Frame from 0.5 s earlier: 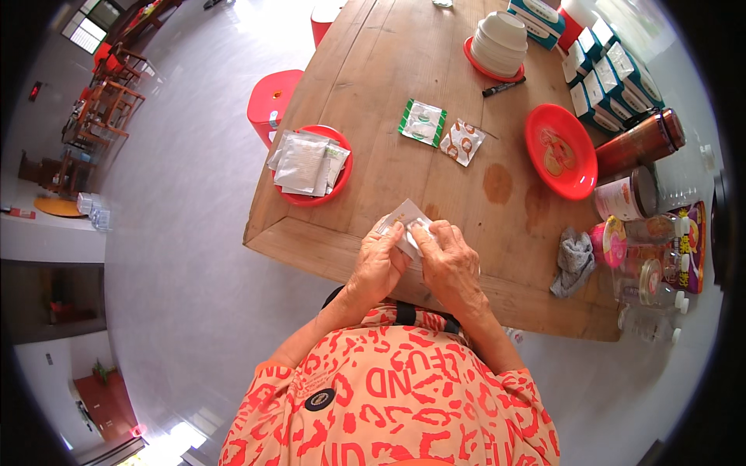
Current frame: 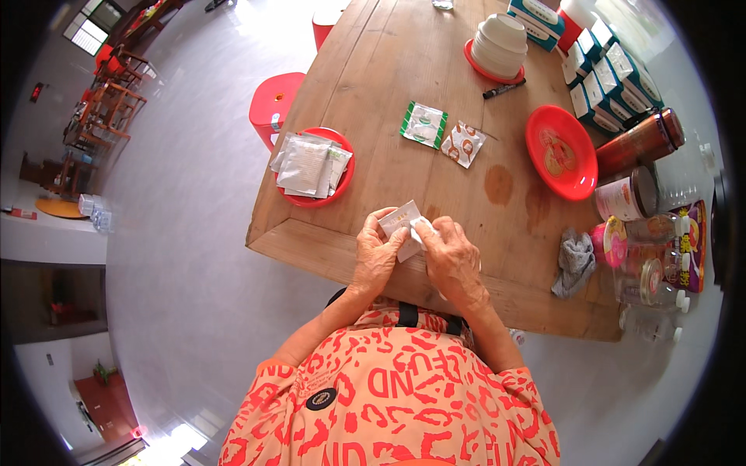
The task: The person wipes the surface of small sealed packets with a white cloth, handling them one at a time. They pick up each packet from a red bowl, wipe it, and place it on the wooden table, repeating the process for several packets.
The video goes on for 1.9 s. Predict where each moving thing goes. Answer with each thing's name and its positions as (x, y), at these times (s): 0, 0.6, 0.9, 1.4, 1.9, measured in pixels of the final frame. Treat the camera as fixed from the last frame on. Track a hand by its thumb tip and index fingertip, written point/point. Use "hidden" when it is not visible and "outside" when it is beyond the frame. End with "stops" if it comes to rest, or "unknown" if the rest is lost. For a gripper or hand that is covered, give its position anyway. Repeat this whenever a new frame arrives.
small translucent white packet: (401, 225) (352, 187) (313, 159) (307, 160) (302, 162)
crumpled white cloth: (420, 228) (431, 251) (429, 248) (428, 247) (430, 236)
left hand: (403, 227)/(398, 211) (340, 183)/(328, 164) (304, 153)/(291, 140) (351, 145)/(337, 121) (412, 138)/(397, 131)
right hand: (430, 246)/(422, 227) (441, 260)/(430, 244) (438, 258)/(429, 242) (435, 256)/(428, 237) (433, 250)/(430, 228)

